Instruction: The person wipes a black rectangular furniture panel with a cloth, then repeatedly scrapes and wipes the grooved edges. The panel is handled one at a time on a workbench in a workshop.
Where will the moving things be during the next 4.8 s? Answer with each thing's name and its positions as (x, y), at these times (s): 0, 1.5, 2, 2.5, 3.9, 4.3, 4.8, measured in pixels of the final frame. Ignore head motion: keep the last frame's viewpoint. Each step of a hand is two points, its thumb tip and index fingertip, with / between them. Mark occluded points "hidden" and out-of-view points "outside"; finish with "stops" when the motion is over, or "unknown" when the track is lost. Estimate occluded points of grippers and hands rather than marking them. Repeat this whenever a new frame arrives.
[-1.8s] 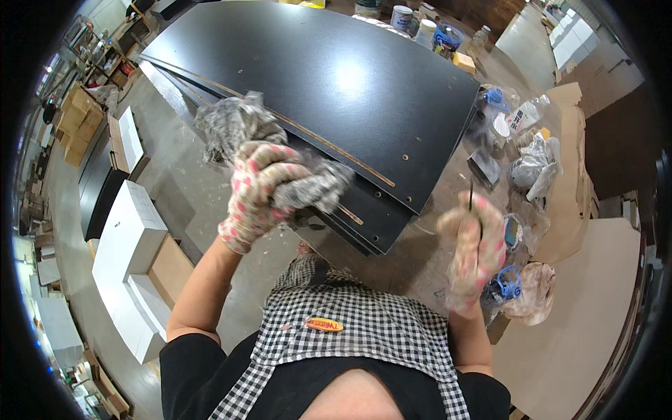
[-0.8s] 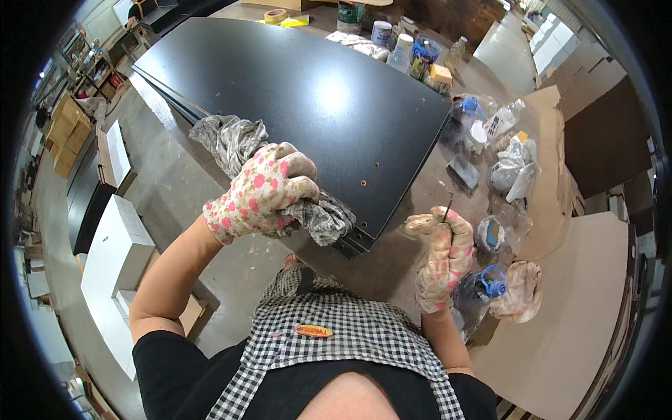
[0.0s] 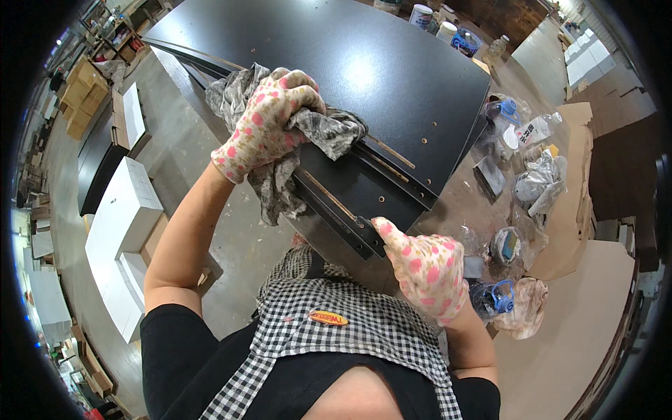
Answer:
thin metal hook scraper: (366, 222) (366, 227) (366, 227) (367, 227) (374, 230) (371, 229) (391, 227)
right hand: (395, 262)/(381, 223) (389, 276)/(374, 234) (391, 275)/(375, 231) (392, 278)/(375, 237) (399, 265)/(383, 233) (393, 280)/(378, 237) (416, 270)/(403, 233)

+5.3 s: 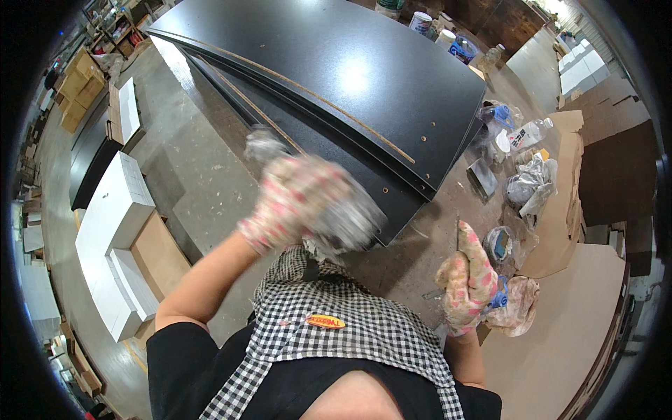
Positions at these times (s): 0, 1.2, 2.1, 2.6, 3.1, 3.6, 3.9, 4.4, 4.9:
crumpled gray cloth: (331, 210) (261, 178) (321, 205) (317, 212) (326, 201) (323, 187) (319, 186) (297, 175) (296, 175)
thin metal hook scraper: (458, 234) (361, 208) hidden hidden hidden hidden (369, 219) (367, 209) (377, 212)
stack of black furniture panels: (338, 80) (338, 80) (338, 80) (341, 87) (342, 93) (344, 87) stops
left hand: (328, 225)/(354, 188) (250, 179)/(246, 153) (311, 209)/(319, 189) (326, 205)/(313, 188) (338, 196)/(331, 174) (329, 166)/(336, 149) (332, 152)/(334, 132) (314, 135)/(304, 114) (317, 137)/(304, 112)
right hand: (453, 259)/(461, 225) (394, 232)/(377, 206) (506, 134)/(500, 129) (484, 96)/(473, 97) (485, 109)/(481, 105) (523, 128)/(517, 121) (411, 242)/(394, 217) (400, 245)/(381, 210) (403, 248)/(390, 214)

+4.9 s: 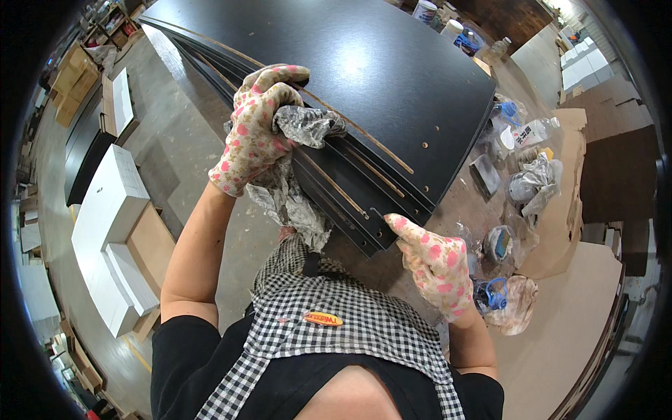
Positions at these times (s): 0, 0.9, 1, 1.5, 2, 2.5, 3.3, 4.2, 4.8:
crumpled gray cloth: (293, 173) (296, 176) (295, 174) (359, 210) (256, 164) (225, 161) (310, 202) (326, 192) (320, 196)
thin metal hook scraper: (379, 214) (377, 223) (376, 222) (468, 216) (502, 186) hidden hidden hidden hidden
stack of black furniture panels: (346, 78) (346, 78) (346, 78) (346, 78) (346, 78) (346, 78) (339, 89) (339, 79) (337, 84)
left hand: (315, 133)/(301, 105) (321, 135)/(302, 105) (319, 136)/(301, 107) (328, 206)/(357, 186) (269, 135)/(274, 110) (213, 131)/(209, 104) (317, 195)/(341, 154) (349, 185)/(382, 135) (336, 191)/(369, 147)
right hand: (405, 252)/(392, 218) (399, 269)/(387, 233) (400, 265)/(389, 230) (472, 246)/(485, 214) (505, 198)/(506, 179) (510, 178)/(508, 168) (493, 117)/(487, 114) (486, 116)/(482, 113) (490, 113)/(484, 109)

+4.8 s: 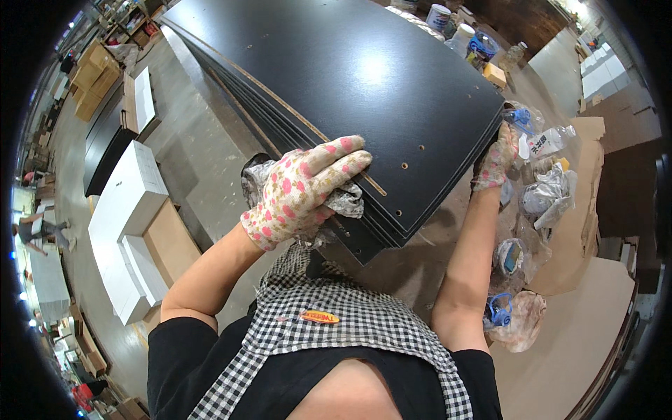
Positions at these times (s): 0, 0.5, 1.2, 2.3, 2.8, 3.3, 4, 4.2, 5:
crumpled gray cloth: (320, 202) (286, 191) (294, 202) (298, 207) stops
thin metal hook scraper: hidden hidden (365, 223) (351, 227) (353, 219) (367, 228) (367, 238) (366, 237) (361, 238)
left hand: (338, 197)/(368, 156) (355, 189)/(383, 148) (311, 193)/(307, 166) (308, 206)/(305, 177) (311, 206)/(305, 177) (311, 202)/(305, 173) (314, 197)/(308, 171) stops
right hand: (503, 121)/(498, 116) (504, 133)/(497, 125) (384, 263)/(373, 224) (395, 261)/(373, 224) (393, 261)/(374, 224) (400, 269)/(382, 238) (386, 287)/(371, 246) (385, 287)/(371, 245) (377, 290)/(364, 247)

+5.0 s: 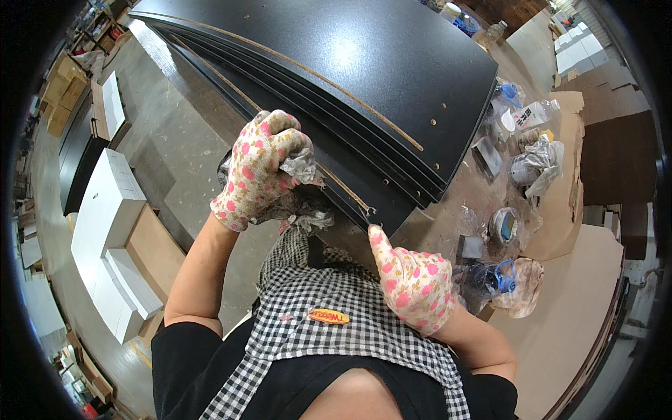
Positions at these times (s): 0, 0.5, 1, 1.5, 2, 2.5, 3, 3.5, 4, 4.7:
crumpled gray cloth: (298, 187) (298, 188) (296, 186) (303, 170) (270, 157) (243, 164) (310, 213) (317, 202) (311, 206) (294, 221)
thin metal hook scraper: (369, 218) (370, 216) (370, 215) (428, 195) (467, 209) (487, 207) hidden hidden hidden (364, 207)
stack of black furniture panels: (349, 65) (349, 65) (349, 65) (349, 65) (349, 65) (349, 65) (335, 50) (328, 79) (344, 70) (345, 71)
left hand: (311, 178)/(304, 148) (309, 177)/(305, 150) (305, 175)/(302, 149) (320, 174)/(317, 129) (283, 145)/(273, 121) (228, 149)/(223, 127) (313, 201)/(319, 179) (320, 193)/(329, 157) (352, 187)/(378, 129) (299, 182)/(300, 161)
right hand: (390, 270)/(375, 226) (389, 268)/(378, 224) (394, 268)/(383, 226) (435, 249)/(440, 208) (459, 250)/(468, 216) (482, 229)/(484, 204) (494, 77)/(488, 74) (490, 105)/(484, 104) (537, 161)/(537, 147) (402, 243)/(381, 210)

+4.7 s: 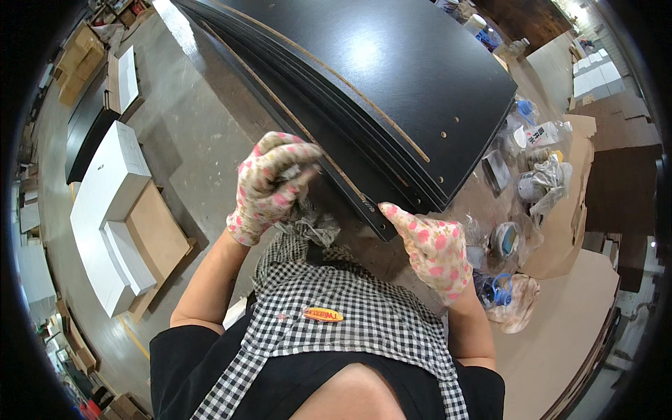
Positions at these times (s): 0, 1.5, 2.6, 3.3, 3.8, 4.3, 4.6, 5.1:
crumpled gray cloth: (302, 210) (310, 206) (310, 208) (311, 207) (300, 185) (294, 176) (325, 151) (261, 139)
thin metal hook scraper: (374, 204) (378, 207) (378, 203) (389, 214) (442, 211) (483, 230) (479, 217) (492, 208)
left hand: (311, 172)/(316, 151) (333, 176)/(331, 158) (339, 180)/(333, 160) (339, 177)/(334, 161) (306, 151)/(299, 124) (296, 134)/(303, 120) (340, 183)/(355, 172) (246, 109)/(249, 97)
right hand: (407, 244)/(391, 208) (392, 256)/(385, 211) (394, 247)/(385, 206) (412, 262)/(397, 222) (442, 242)/(453, 205) (479, 249)/(483, 226) (480, 236)/(481, 215) (485, 221)/(485, 200)

